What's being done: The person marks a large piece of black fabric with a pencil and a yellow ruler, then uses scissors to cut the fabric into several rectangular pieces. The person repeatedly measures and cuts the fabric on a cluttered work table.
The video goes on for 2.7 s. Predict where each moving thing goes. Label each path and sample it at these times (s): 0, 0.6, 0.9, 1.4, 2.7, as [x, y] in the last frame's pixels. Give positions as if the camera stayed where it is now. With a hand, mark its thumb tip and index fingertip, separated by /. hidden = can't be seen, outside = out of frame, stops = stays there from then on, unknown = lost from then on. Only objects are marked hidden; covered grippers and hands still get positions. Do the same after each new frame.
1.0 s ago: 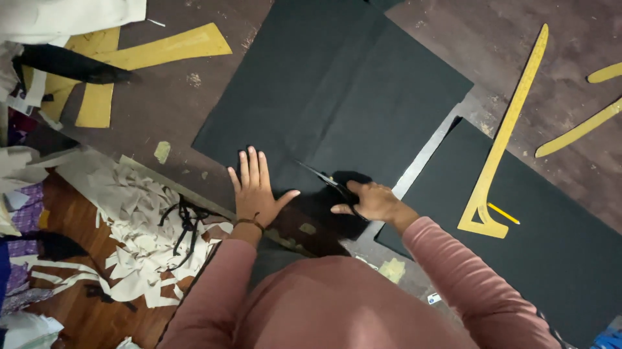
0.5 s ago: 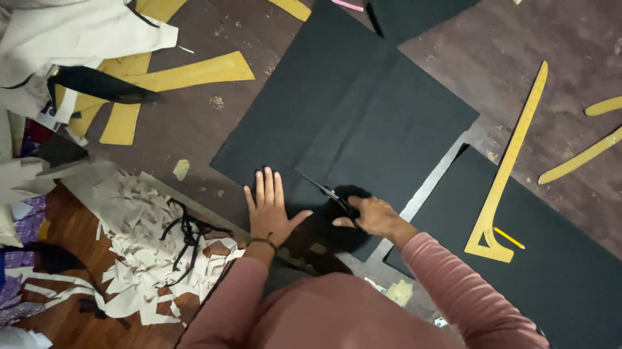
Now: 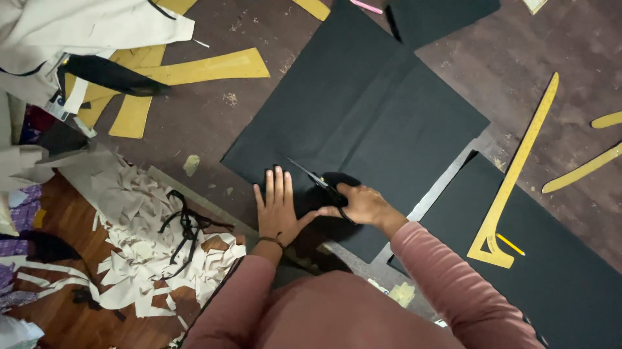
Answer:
black-handled scissors: [323, 183] [304, 167] [290, 160] [310, 159] [437, 276]
narrow black fabric strip: hidden hidden [301, 207] [292, 201] [337, 220]
left hand: [321, 213]/[288, 173] [320, 212]/[288, 173] [318, 212]/[287, 173] [272, 177]/[252, 155] [311, 195]/[306, 184]
right hand: [328, 213]/[337, 195] [314, 199]/[317, 178] [303, 191]/[306, 176] [306, 191]/[327, 186] [366, 235]/[377, 244]

